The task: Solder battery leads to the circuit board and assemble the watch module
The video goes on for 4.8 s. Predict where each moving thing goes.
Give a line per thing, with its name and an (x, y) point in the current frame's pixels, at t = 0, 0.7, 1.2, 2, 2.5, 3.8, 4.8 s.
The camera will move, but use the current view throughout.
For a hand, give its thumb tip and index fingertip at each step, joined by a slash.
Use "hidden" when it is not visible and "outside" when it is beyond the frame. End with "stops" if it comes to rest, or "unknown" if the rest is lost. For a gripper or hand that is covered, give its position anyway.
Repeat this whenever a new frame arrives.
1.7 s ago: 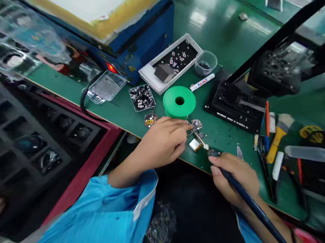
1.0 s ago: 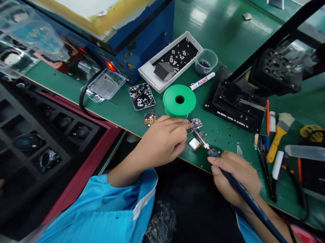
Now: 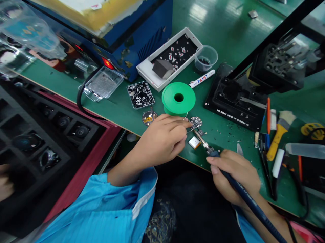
blue-handled soldering iron: (234, 183) (235, 182) (234, 183) (234, 183) (242, 174) (245, 172) (244, 171)
small silver battery with yellow tape: (194, 142) (194, 142) (194, 142) (194, 142) (194, 142) (204, 147) (207, 149)
left hand: (186, 135)/(184, 140) (185, 134)/(184, 140) (187, 133)/(184, 140) (186, 133)/(184, 140) (184, 132)/(182, 137) (210, 147)/(205, 138) (213, 149)/(208, 141)
right hand: (214, 165)/(206, 161) (216, 166)/(209, 162) (216, 165)/(208, 162) (216, 166)/(208, 162) (221, 161)/(223, 152) (222, 158)/(226, 154) (225, 155)/(228, 156)

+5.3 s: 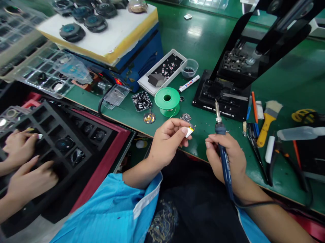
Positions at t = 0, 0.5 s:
left hand: (190, 127)/(188, 127) (192, 142)/(185, 134)

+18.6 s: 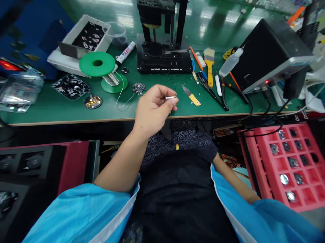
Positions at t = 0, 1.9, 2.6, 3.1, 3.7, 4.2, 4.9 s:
small silver battery with yellow tape: (171, 98) (176, 75) (176, 47) (177, 59) (180, 50) (182, 48) (186, 50)
pink lighter: hidden hidden (205, 34) (197, 49) (199, 50) (198, 58) (196, 55)
left hand: (184, 98)/(174, 97) (184, 80)/(179, 76) (186, 50)/(183, 53) (180, 60)/(183, 64) (185, 52)/(185, 50) (191, 46)/(181, 46) (194, 43)/(182, 46)

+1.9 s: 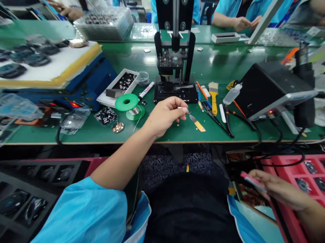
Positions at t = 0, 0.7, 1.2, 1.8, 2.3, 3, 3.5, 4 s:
small silver battery with yellow tape: (182, 108) (183, 88) (184, 95) (187, 89) (188, 88) (190, 90) (191, 91) (187, 92)
pink lighter: hidden (206, 78) (200, 88) (201, 89) (202, 93) (200, 91) (200, 91) (208, 85)
left hand: (189, 111)/(186, 109) (191, 90)/(189, 91) (187, 96)/(189, 99) (191, 90)/(190, 88) (195, 88)/(187, 86) (196, 86)/(188, 86) (197, 87)/(188, 88) (194, 88)/(190, 88)

